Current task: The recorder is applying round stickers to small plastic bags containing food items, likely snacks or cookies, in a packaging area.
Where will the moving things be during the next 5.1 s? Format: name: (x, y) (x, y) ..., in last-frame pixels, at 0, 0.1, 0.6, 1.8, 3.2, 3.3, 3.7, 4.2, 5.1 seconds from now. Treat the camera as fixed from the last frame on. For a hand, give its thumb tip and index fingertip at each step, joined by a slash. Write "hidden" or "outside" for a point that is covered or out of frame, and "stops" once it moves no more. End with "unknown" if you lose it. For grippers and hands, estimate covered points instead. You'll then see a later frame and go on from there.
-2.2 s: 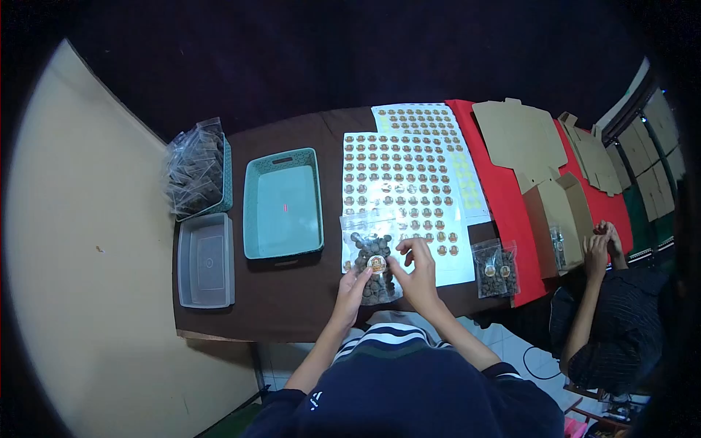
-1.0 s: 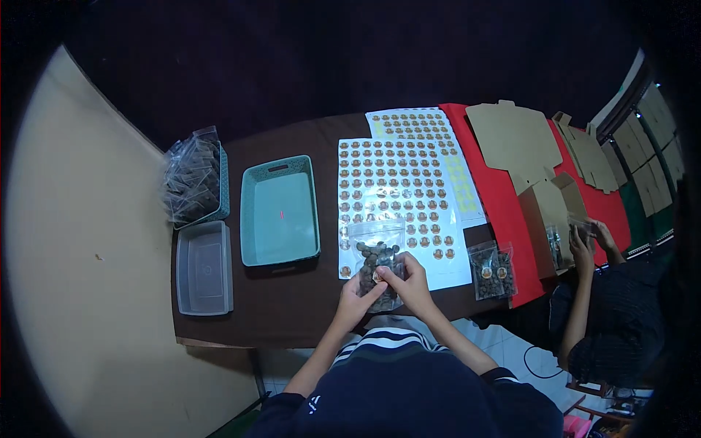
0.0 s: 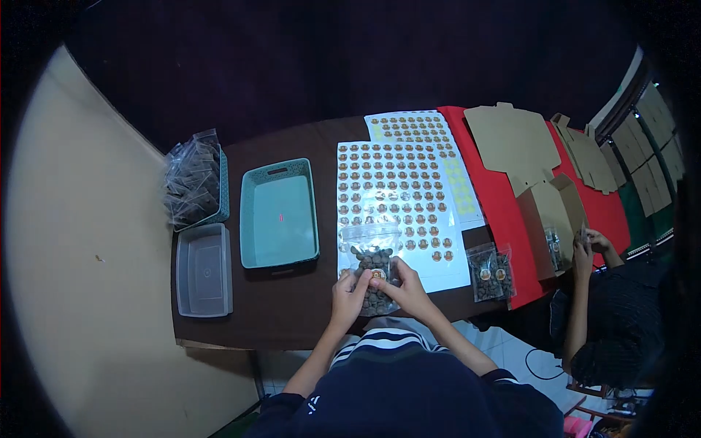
clear zip bag of dark snacks: (375, 272) (373, 270) (373, 268) (373, 267) (362, 283) (358, 281) (348, 279) (370, 275) (382, 273)
left hand: (367, 273)/(365, 280) (367, 272)/(365, 280) (371, 275)/(372, 277) (369, 275)/(364, 264) (356, 266)/(355, 264) (350, 263)/(350, 261) (332, 256)/(331, 256) (346, 260)/(344, 252) (370, 270)/(371, 266)
right hand: (374, 282)/(382, 270) (375, 280)/(381, 270) (381, 274)/(381, 269) (378, 281)/(385, 267) (371, 273)/(374, 267) (370, 272)/(373, 266) (372, 274)/(375, 270) (390, 266)/(394, 266) (378, 273)/(382, 264)

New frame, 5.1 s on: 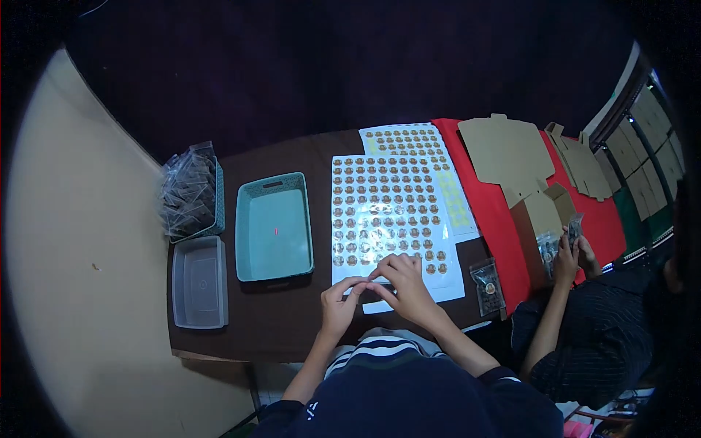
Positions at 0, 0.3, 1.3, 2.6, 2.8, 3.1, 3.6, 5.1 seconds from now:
clear zip bag of dark snacks: (376, 288) (360, 286) (416, 257) (467, 277) stops
empty teal plastic basket: (274, 229) (274, 229) (274, 229) (271, 229) (270, 228) (223, 234) (182, 290) (190, 287)
left hand: (364, 284)/(365, 281) (350, 280)/(349, 277) (343, 264)/(349, 253) (293, 270)/(288, 273) (286, 269)/(288, 267) (223, 298)/(227, 292) (185, 340)/(193, 338) (236, 226)/(220, 220)
right hand: (372, 288)/(376, 279) (374, 289)/(378, 284) (434, 280)/(426, 274) (467, 297)/(474, 305) (455, 300)/(463, 303) (447, 291)/(450, 289) (431, 283)/(430, 280) (432, 287)/(431, 289)

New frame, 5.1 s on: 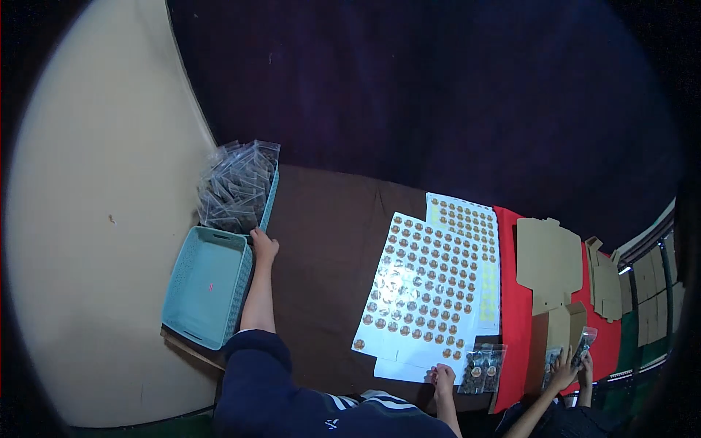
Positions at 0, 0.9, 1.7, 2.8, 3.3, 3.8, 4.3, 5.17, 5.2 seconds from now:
teal basket full of snack bags: (239, 192) (296, 229) (303, 249) stops
clear zip bag of dark snacks: hidden hidden (289, 300) (373, 340) (349, 332) (362, 344) (360, 348) (415, 361) (417, 361)
round orange sticker: (457, 355) (457, 355) (457, 355) (457, 355) (452, 351) (452, 350) (448, 351) (463, 369) (466, 369)
left hand: (271, 240)/(256, 227) (322, 287)/(323, 280) (289, 310)/(288, 308) (373, 353)/(374, 347) (345, 344)/(350, 336) (357, 354)/(361, 346) (359, 361)/(363, 352) (413, 366)/(415, 360) (415, 366)/(417, 358)
right hand: (438, 364)/(436, 365) (416, 363)/(414, 362) (406, 362)/(404, 362) (401, 361)/(403, 351) (441, 352)/(447, 347) (439, 352)/(447, 346) (434, 353)/(438, 349) (462, 367)/(464, 361) (464, 367)/(465, 361)

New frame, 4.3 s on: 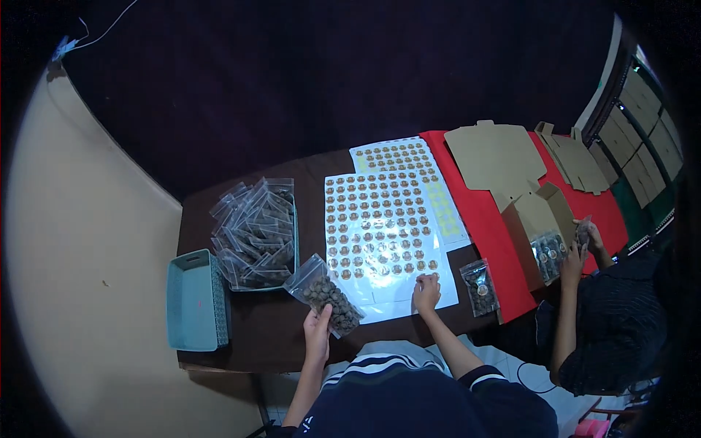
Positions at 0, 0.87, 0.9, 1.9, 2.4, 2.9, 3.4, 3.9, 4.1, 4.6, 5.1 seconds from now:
clear zip bag of dark snacks: (324, 296) (380, 290) (381, 290) (410, 244) (411, 246) (409, 250) (405, 251) (405, 255) (415, 260) stops
round orange sticker: (429, 278) (438, 284) (439, 281) (432, 243) (426, 249) (422, 255) (419, 257) (420, 262) (427, 271) (425, 263) (423, 271)
left hand: (327, 307)/(330, 299) (378, 296)/(381, 290) (379, 294)/(382, 289) (405, 253)/(406, 243) (408, 255)/(407, 244) (409, 258)/(408, 249) (408, 259)/(406, 253) (402, 262)/(403, 257) (408, 267)/(410, 262) (407, 260)/(409, 256) (416, 272)/(412, 261)
right hand: (419, 286)/(421, 280) (439, 284)/(440, 279) (440, 284)/(440, 278) (435, 250)/(437, 241) (428, 257)/(433, 247) (426, 261)/(432, 252) (422, 261)/(428, 254) (421, 267)/(431, 248) (421, 266)/(425, 251) (424, 249)/(421, 255) (426, 256)/(429, 261)

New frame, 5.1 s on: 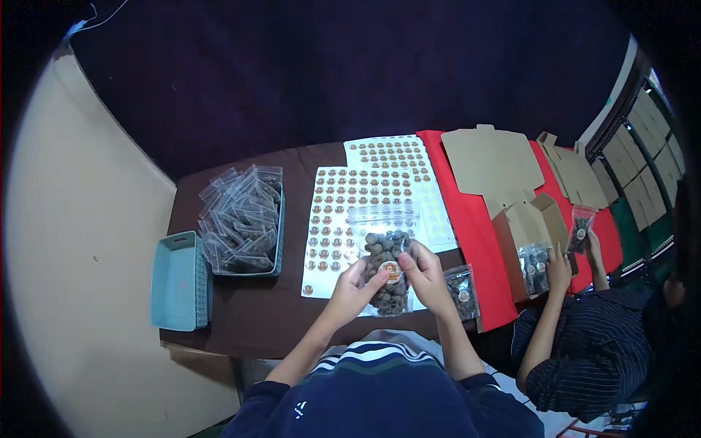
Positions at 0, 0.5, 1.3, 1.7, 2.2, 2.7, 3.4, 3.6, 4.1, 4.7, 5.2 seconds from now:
clear zip bag of dark snacks: (386, 261) (379, 265) (374, 266) (377, 266) (375, 274) (364, 285) (325, 277) (325, 278) (363, 273) (356, 275) (319, 271)
round orange sticker: (389, 273) (383, 277) (376, 276) (382, 275) (374, 287) (349, 288) (314, 290) (314, 291) hidden hidden hidden
left hand: (386, 273)/(385, 260) (377, 275)/(376, 264) (371, 272)/(371, 266) (375, 269)/(376, 268) (355, 262)/(353, 252) (361, 275)/(360, 272) (310, 259)/(310, 261) (313, 259)/(315, 261) (370, 297)/(366, 274) (344, 273)/(346, 270) (300, 259)/(304, 265)
right hand: (398, 257)/(402, 263) (393, 270)/(386, 258) (378, 273)/(378, 260) (381, 282)/(383, 262) (382, 286)/(379, 267) (370, 279)/(379, 274) (348, 281)/(354, 279) (349, 285)/(355, 285) (373, 278)/(373, 281) (357, 275)/(360, 262) (325, 277)/(332, 272)

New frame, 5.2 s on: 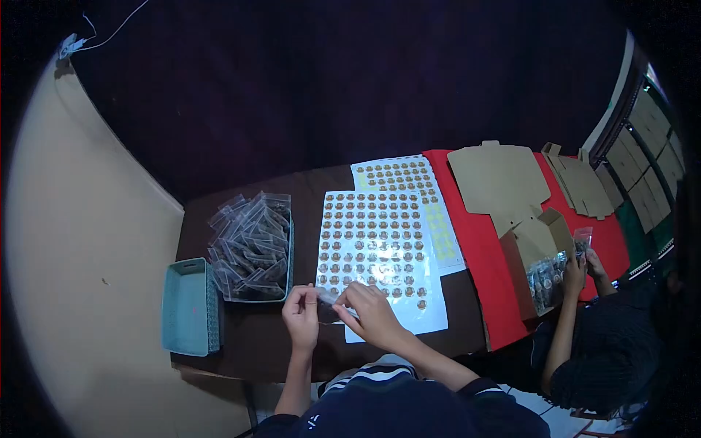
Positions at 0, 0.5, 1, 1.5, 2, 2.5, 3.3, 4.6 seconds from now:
clear zip bag of dark snacks: (332, 304) (360, 306) (439, 298) (470, 316) (470, 315) (469, 307) (469, 314) (469, 314)
round orange sticker: hidden hidden (447, 303) (473, 315) stops
clear zip bag of dark snacks: hidden hidden hidden hidden hidden (259, 290) (258, 286) (338, 292)
left hand: (312, 291)/(317, 296) (333, 292)/(342, 296) (346, 290)/(337, 271) (263, 301)/(245, 285) (266, 298)/(251, 278) (251, 301)/(253, 301) (242, 296)/(241, 294) (339, 305)/(337, 296)
right hand: (339, 309)/(345, 304) (392, 309)/(391, 309) (454, 316)/(445, 311) (478, 328)/(479, 331) (477, 328)/(481, 332) (462, 311)/(477, 303) (431, 310)/(433, 305) (421, 310)/(426, 303)

